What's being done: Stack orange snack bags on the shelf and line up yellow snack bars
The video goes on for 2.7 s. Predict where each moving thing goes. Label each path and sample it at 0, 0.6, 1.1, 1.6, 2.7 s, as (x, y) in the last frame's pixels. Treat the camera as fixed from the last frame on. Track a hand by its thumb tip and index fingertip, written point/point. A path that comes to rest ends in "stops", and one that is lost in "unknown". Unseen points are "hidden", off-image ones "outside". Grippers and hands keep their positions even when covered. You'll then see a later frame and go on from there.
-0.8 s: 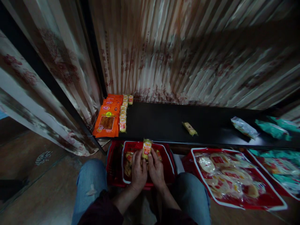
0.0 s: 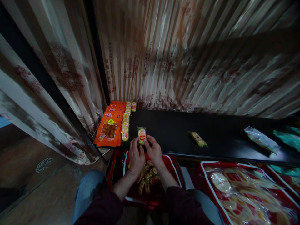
yellow snack bar with red label: (142, 136) (139, 123) (137, 116) (135, 111) (134, 109)
left hand: (140, 148)/(140, 139) (139, 131)/(137, 126) (138, 122)/(136, 119) (137, 116)/(137, 113) (136, 113)/(137, 112)
right hand: (145, 140)/(145, 136) (141, 128)/(141, 125) (139, 121)/(139, 118) (137, 116)/(137, 113) (136, 114)/(137, 113)

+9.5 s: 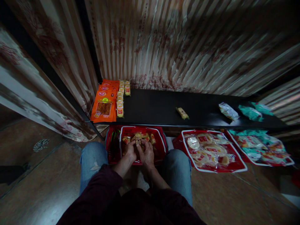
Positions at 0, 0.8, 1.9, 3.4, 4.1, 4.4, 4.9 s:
yellow snack bar with red label: (138, 139) (143, 135) (141, 128) (135, 100) (130, 93) stops
right hand: (139, 145)/(140, 140) (144, 143)/(144, 138) (143, 134)/(142, 130) (135, 105)/(136, 101) (131, 99)/(131, 94) (130, 97)/(130, 93) (131, 96)/(130, 91)

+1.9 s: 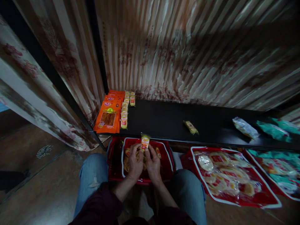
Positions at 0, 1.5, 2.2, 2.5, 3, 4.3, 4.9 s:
yellow snack bar with red label: (145, 142) (139, 111) (135, 104) (134, 102) stops
left hand: (140, 151)/(142, 146) (139, 118)/(138, 114) (135, 109)/(135, 106) (135, 106)/(135, 105) (135, 106)/(136, 104) unknown
right hand: (147, 149)/(146, 144) (140, 117)/(140, 112) (136, 110)/(135, 105) (135, 108)/(135, 104) (135, 107)/(135, 102) (137, 109)/(134, 104) (138, 111)/(138, 105)

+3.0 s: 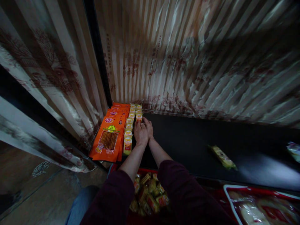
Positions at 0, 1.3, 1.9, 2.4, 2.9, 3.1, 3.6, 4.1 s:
right hand: (141, 125)/(141, 118) (143, 127)/(140, 120) (145, 129)/(144, 122) (152, 157)/(146, 149) (152, 194)/(146, 183) unknown

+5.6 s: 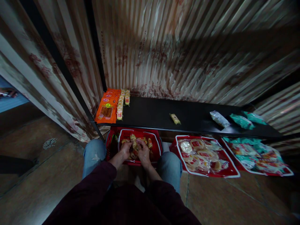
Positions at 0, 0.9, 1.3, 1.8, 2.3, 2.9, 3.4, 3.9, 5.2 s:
yellow snack bar with red label: (134, 141) (140, 136) (140, 138) (140, 139) (139, 136) (137, 119) (132, 108) (130, 105) (129, 104)
left hand: (134, 145)/(134, 141) (135, 138)/(137, 137) (135, 138)/(137, 138) (135, 139)/(136, 138) (134, 138)/(135, 136) (134, 124)/(135, 121) (130, 113)/(131, 108) (130, 108)/(129, 105) (130, 107)/(129, 104)
right hand: (138, 145)/(136, 141) (140, 141)/(141, 136) (144, 139)/(142, 141) (144, 139)/(142, 142) (141, 138)/(140, 138) (138, 120)/(138, 119) (132, 108)/(132, 108) (131, 106)/(130, 105) (131, 107)/(129, 104)

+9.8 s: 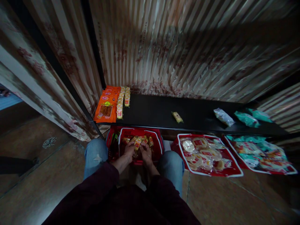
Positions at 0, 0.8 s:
yellow snack bar with red label: (137, 144) (140, 138)
right hand: (140, 145)/(141, 145) (144, 140)/(143, 138)

